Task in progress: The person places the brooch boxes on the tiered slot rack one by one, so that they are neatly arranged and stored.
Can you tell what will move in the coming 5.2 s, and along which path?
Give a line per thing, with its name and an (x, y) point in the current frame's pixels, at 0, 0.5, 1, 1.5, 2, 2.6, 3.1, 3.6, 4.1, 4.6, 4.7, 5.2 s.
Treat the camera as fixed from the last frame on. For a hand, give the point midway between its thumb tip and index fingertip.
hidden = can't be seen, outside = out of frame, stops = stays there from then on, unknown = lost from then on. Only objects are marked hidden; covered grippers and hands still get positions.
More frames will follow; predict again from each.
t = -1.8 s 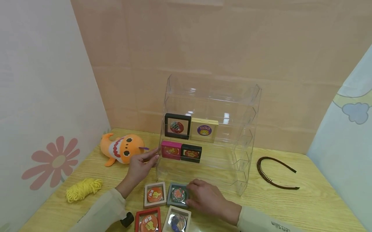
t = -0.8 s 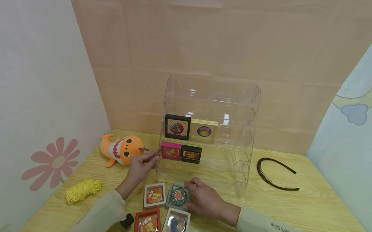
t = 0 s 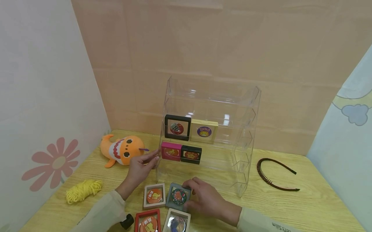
gray-blue brooch box: (178, 197) (180, 196) (183, 194) (190, 194) (200, 191) (207, 187) (210, 178) (213, 173) (215, 163) (215, 157) stops
right hand: (185, 199) (185, 197) (189, 197) (197, 194) (207, 192) (215, 187) (220, 178) (224, 172) (227, 163) (227, 157) (227, 157) (225, 154)

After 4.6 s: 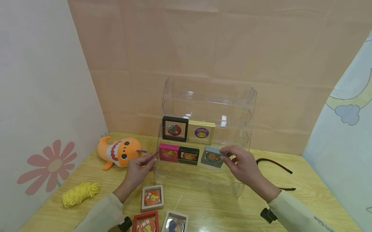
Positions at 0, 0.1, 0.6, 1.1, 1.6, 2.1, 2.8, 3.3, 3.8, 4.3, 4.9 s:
right hand: (224, 157) (224, 157) (223, 155) (221, 156) (220, 158) (218, 159) (217, 159) (219, 157) (203, 173) (192, 189) (181, 215)

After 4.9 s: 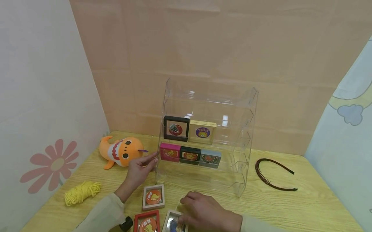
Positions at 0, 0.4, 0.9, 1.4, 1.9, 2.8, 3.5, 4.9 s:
cream box with dark blue brooch: (175, 224) (175, 224) (176, 224) (176, 227) (174, 227) (185, 223) (206, 199) (233, 152)
right hand: (181, 215) (180, 223) (181, 227) (182, 231) (182, 228) (189, 216) (213, 197) (245, 152)

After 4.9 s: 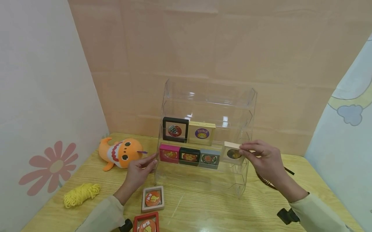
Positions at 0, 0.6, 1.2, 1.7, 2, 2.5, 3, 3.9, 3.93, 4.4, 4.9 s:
cream box with dark blue brooch: (232, 153) (235, 152) (232, 155) (231, 157) stops
right hand: (245, 152) (247, 150) (242, 155) (241, 158) (239, 157) (239, 159) (238, 161) (239, 161) (239, 160) (234, 159) (215, 169)

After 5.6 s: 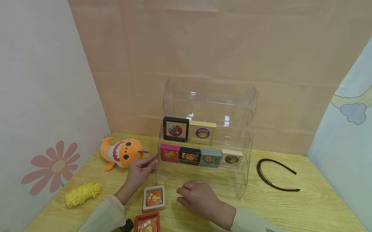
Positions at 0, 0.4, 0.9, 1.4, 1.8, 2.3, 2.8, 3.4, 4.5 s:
beige box with orange brooch: (154, 198) (154, 198) (153, 199) (154, 200) (154, 201) (157, 202) (160, 204) (170, 181) (173, 166)
right hand: (179, 200) (167, 201) (159, 198) (160, 199) (162, 202) (165, 206) (167, 204) (175, 179) (180, 166)

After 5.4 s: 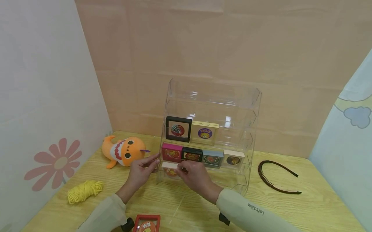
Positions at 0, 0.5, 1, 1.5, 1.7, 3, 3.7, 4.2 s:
right hand: (178, 173) (177, 175) (175, 174) (176, 174) (176, 174) (156, 222) (157, 229) (158, 229)

